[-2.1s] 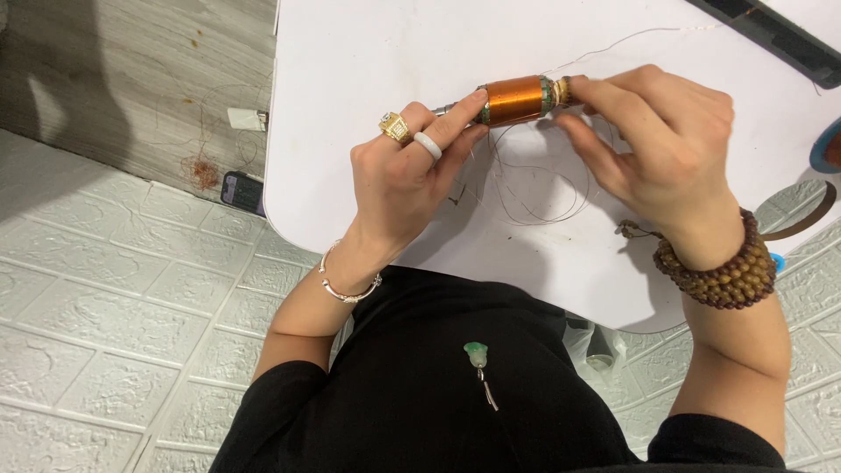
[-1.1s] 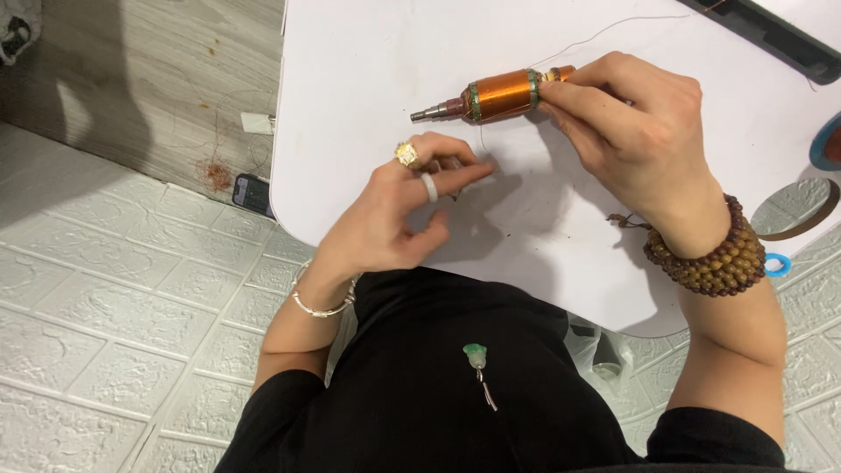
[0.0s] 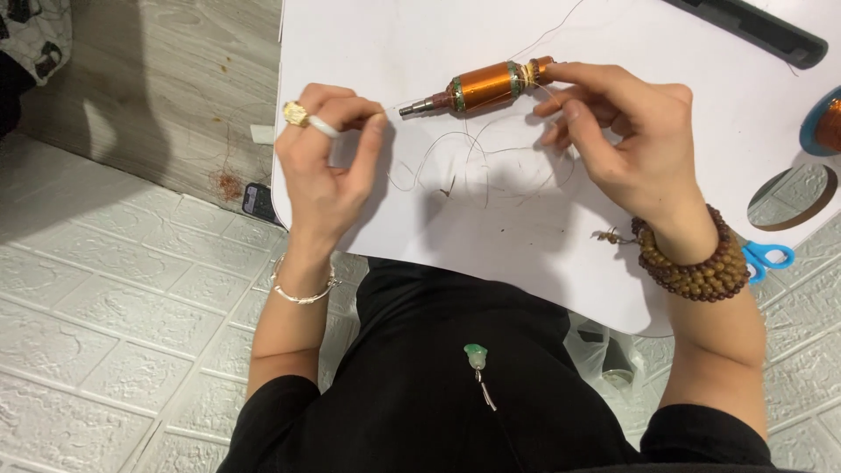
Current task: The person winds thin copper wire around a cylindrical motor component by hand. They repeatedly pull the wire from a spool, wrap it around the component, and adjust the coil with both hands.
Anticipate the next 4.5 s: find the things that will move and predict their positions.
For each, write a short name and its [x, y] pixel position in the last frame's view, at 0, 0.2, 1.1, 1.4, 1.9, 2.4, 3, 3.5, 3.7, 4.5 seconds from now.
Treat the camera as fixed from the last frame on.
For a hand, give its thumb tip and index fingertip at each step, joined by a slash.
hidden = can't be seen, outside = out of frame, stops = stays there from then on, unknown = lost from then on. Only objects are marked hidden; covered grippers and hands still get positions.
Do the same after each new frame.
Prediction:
copper-wound motor rotor: [484, 87] [489, 87] [489, 87] [489, 87] [489, 87] [489, 87] [492, 81] [532, 72] [561, 71] [646, 69]
thin copper wire strand: [440, 137] [375, 103] [334, 110] [305, 124] hidden hidden [483, 154] [464, 39] [443, 81] [581, 149]
left hand: [378, 114]/[379, 118] [329, 116]/[329, 118] [78, 132]/[87, 142] outside/[5, 220] unknown
right hand: [571, 99]/[548, 71] [584, 120]/[575, 66] [816, 159]/[823, 120] [613, 100]/[598, 70] [634, 82]/[628, 82] [564, 80]/[567, 37] [529, 77]/[543, 44] [571, 77]/[586, 49] [596, 78]/[616, 52] [666, 81]/[695, 56]

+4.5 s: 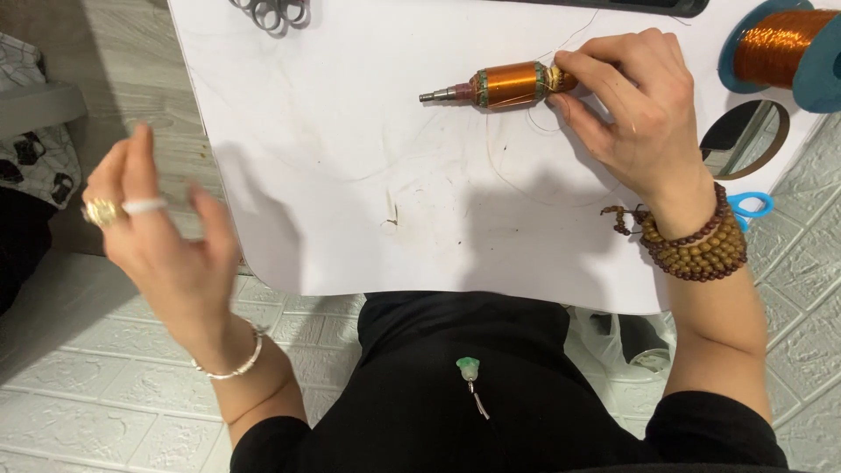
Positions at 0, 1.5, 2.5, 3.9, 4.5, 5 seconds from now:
copper-wound motor rotor: [510, 85] [552, 70] [485, 94] stops
thin copper wire strand: [494, 164] [573, 147] [568, 183] [381, 145] stops
left hand: [191, 180]/[163, 138] [532, 72]/[532, 72] [436, 122]/[416, 110] [349, 157]/[358, 156] [336, 156]/[346, 157] [341, 155]/[349, 154]
right hand: [552, 82]/[564, 56] [629, 125]/[613, 141] [730, 110]/[733, 99] [700, 85]/[693, 38] [543, 70]/[530, 47] [533, 73]/[535, 74]

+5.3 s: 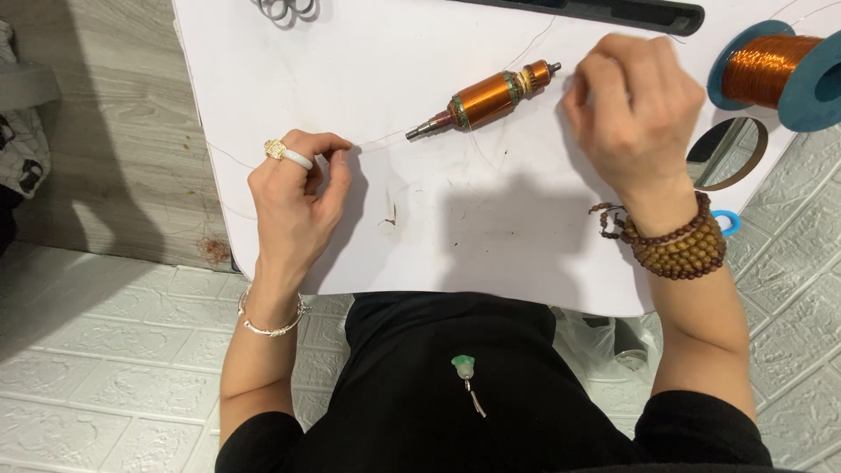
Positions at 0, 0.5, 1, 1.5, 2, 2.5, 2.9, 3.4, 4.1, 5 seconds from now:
copper-wound motor rotor: [484, 101] [486, 97] [519, 79] [535, 81] [561, 87] [546, 93] [550, 88] [547, 90] [553, 88] [533, 97]
thin copper wire strand: [377, 139] [360, 150] [324, 126] [307, 127] [563, 160] [491, 94] [429, 99] [408, 119] [507, 137] [463, 316]
left hand: [337, 153]/[346, 153] [302, 165]/[311, 163] [211, 175]/[221, 174] [135, 185]/[145, 178] [490, 166]/[480, 125] [483, 87]/[479, 85] [384, 102]/[380, 109] [352, 133]/[352, 137] [499, 140]/[488, 140] [489, 165]/[479, 189]
right hand: [597, 60]/[591, 69] [537, 75]/[546, 37] [561, 76]/[595, 19] [585, 80]/[590, 49] [616, 83]/[608, 62] [610, 82]/[605, 60] [610, 83]/[603, 59] [607, 83]/[599, 58] [556, 127]/[616, 61] [518, 122]/[565, 49]

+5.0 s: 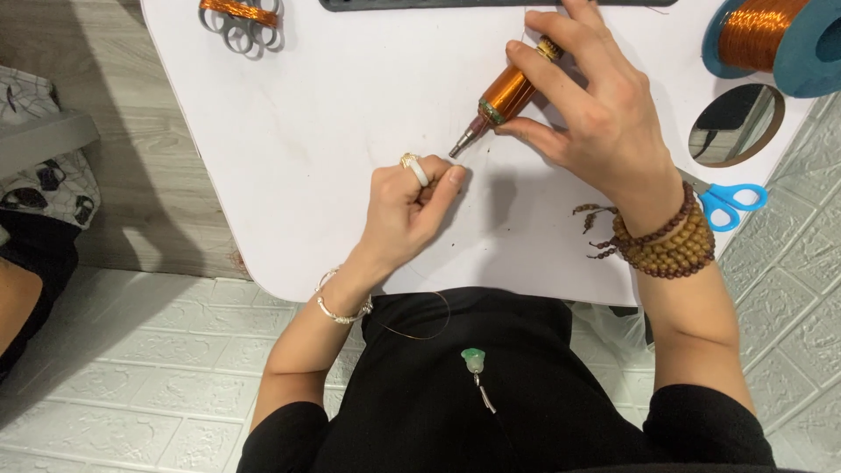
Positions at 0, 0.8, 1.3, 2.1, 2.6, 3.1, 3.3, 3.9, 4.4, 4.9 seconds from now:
copper-wound motor rotor: [507, 95] [532, 115] [487, 112] [451, 120] [451, 133] [451, 122] [454, 127] [458, 137] [455, 137] [447, 134]
thin copper wire strand: [444, 322] [450, 314] [532, 174] [515, 187] [518, 190] [521, 194] [509, 200] [510, 202] [509, 199] [506, 195]
left hand: [459, 173]/[454, 196] [553, 125]/[507, 88] [487, 124]/[475, 62] [437, 136]/[429, 74] [433, 148]/[435, 93] [459, 137]/[435, 54] [456, 136]/[435, 53] [442, 141]/[454, 57] [439, 141]/[460, 69] [433, 139]/[445, 79]
right hand: [490, 124]/[520, 49] [525, 206]/[498, 212] [550, 203]/[522, 207] [625, 244]/[607, 257] [624, 201]/[598, 219] [619, 200]/[593, 216] [593, 204]/[571, 219] [585, 198]/[569, 214] [578, 190]/[558, 210] [584, 196]/[565, 213]

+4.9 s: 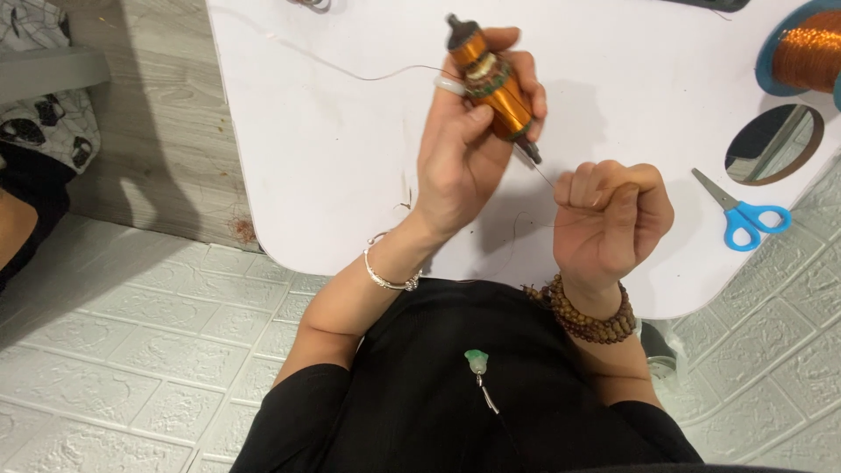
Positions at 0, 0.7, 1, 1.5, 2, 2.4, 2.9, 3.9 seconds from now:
copper-wound motor rotor: [501, 101] [379, 44] [374, 36] [449, 67] [435, 54] [437, 67] [436, 57] [449, 62]
thin copper wire strand: [544, 177] [521, 142] [531, 156] [558, 137] [505, 177] [542, 103] [518, 159] [543, 154]
left hand: [487, 104]/[508, 43] [351, 44]/outside [331, 32]/outside [423, 56]/[443, 2] [406, 39]/outside [416, 58]/[431, 2] [403, 43]/outside [440, 53]/outside
right hand: [629, 185]/[603, 202] [606, 177]/[581, 199] [640, 235]/[618, 243] [660, 169]/[743, 132] [592, 295]/[567, 311] [607, 108]/[602, 116] [553, 187]/[574, 229] [589, 177]/[591, 219]

